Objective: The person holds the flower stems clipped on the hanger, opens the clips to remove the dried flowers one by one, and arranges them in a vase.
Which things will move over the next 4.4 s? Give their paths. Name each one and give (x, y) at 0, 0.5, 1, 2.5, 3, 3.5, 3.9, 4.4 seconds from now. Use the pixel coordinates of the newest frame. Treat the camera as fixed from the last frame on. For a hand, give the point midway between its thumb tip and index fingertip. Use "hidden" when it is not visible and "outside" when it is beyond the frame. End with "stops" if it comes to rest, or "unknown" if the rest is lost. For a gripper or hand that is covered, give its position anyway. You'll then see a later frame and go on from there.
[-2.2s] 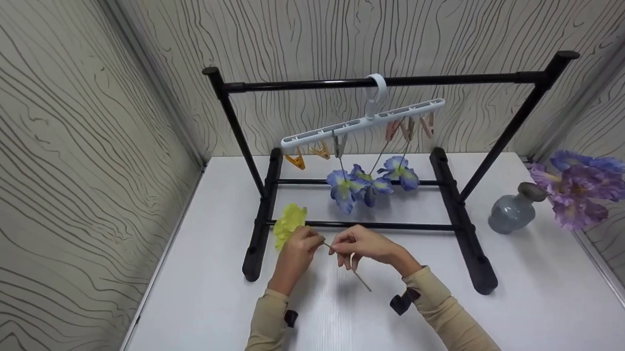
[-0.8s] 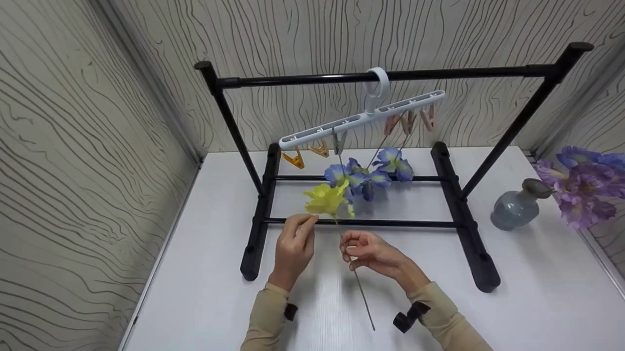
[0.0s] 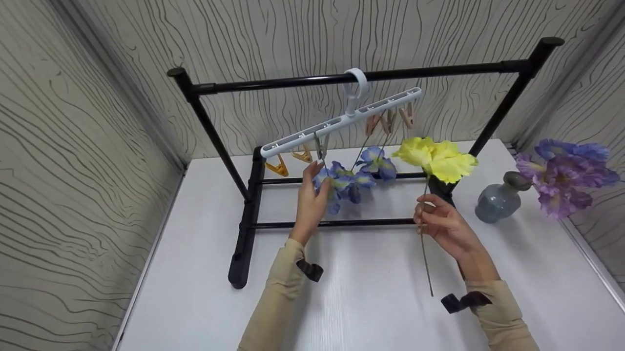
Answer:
yellow flower with stem: (435, 162) (507, 136) (611, 112) hidden (514, 168) stops
blue flower with stem: (332, 185) (340, 210) (336, 214) (333, 221) (336, 227) (330, 233) (327, 238) (330, 241)
left hand: (331, 179) (341, 189) (340, 191) (339, 196) (341, 199) stops
right hand: (427, 217) (479, 189) (557, 160) unknown

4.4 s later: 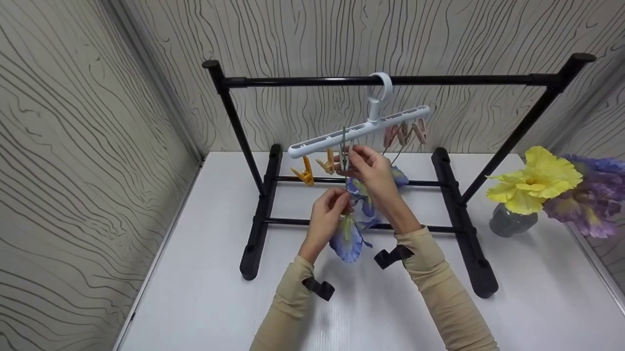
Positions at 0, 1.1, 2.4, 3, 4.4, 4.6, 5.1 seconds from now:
blue flower with stem: (348, 236) (346, 241) (306, 276) (282, 239) (310, 204) (315, 201) (350, 187)
pale blue clip hanger: (367, 127) (363, 127) (350, 120) stops
left hand: (356, 204) (356, 205) (331, 247) (335, 230) (334, 233) (340, 230) (311, 191)
right hand: (354, 160) (346, 161) (337, 181) (347, 227) (355, 249) (356, 251) (381, 240)

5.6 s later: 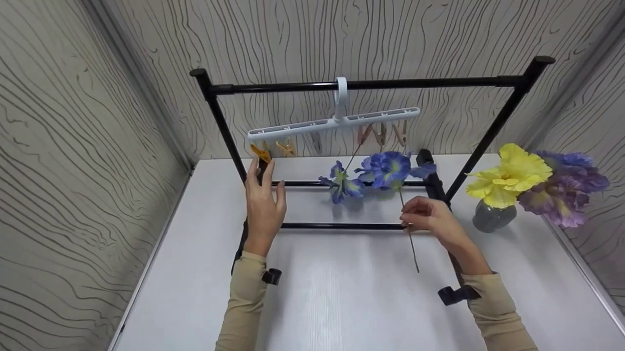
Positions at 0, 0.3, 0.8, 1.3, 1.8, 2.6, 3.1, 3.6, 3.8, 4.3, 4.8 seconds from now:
blue flower with stem: (393, 172) (438, 164) (493, 154) (561, 159) (610, 163) outside outside outside outside outside hidden
blue flower with stem: (341, 183) (341, 183) (341, 183) (341, 183) (341, 183) (362, 190) (365, 206) (364, 209) (362, 210) stops
left hand: (285, 179) (289, 179) (320, 191) (346, 184) (357, 179) (365, 177) (369, 191) (365, 193) stops
right hand: (408, 224) (431, 215) (473, 207) (510, 202) (543, 188) (583, 181) (601, 181) (601, 180) (608, 183) (612, 186) unknown

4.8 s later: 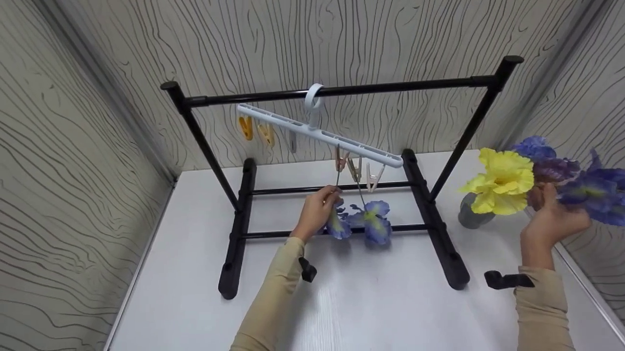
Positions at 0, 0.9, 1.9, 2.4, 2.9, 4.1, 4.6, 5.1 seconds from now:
blue flower with stem: (339, 222) (338, 224) (344, 239) (346, 244) (348, 248) (302, 267) (269, 229) (284, 208)
left hand: (348, 201) (348, 203) (357, 212) (361, 214) (361, 216) (329, 243) (322, 230) (331, 230)

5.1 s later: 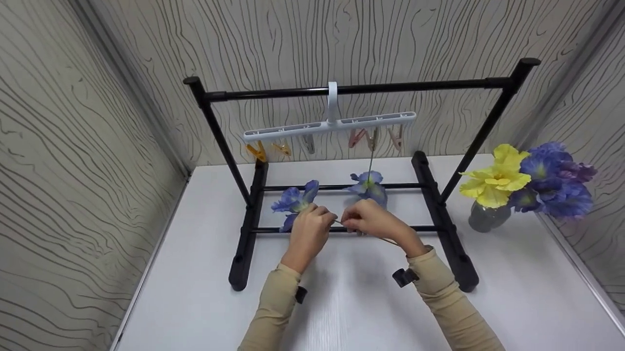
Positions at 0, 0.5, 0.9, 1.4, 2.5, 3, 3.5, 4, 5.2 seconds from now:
blue flower with stem: (296, 203) (303, 201) (310, 201) (333, 187) (414, 162) (440, 153) (457, 146) (500, 137) (613, 162)
blue flower with stem: (368, 188) (368, 188) (368, 188) (368, 188) (368, 188) (368, 188) (368, 188) (398, 208) (380, 217)
left hand: (341, 226) (344, 226) (341, 228) (347, 221) (361, 199) (375, 179) (384, 175) (389, 188) (380, 195)
right hand: (352, 234) (350, 240) (348, 249) (356, 238) (422, 221) (438, 214) (454, 210) (480, 196) (565, 177)

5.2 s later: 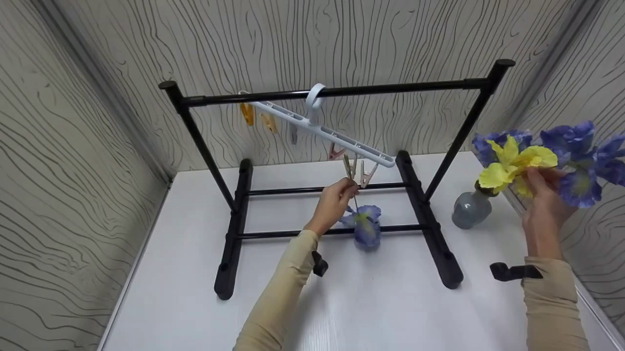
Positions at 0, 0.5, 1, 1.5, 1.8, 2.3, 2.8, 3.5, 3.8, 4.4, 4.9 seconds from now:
blue flower with stem: (585, 160) (594, 165) (569, 184) (547, 200) stops
blue flower with stem: (364, 225) (364, 227) (362, 230) (362, 232) (361, 233) (364, 241) (364, 247) (362, 253) (361, 252) (362, 254) (347, 261)
left hand: (365, 196) (364, 197) (364, 199) (365, 201) (365, 206) (372, 217) (376, 220) (376, 232) (377, 232) (376, 233) (366, 237)

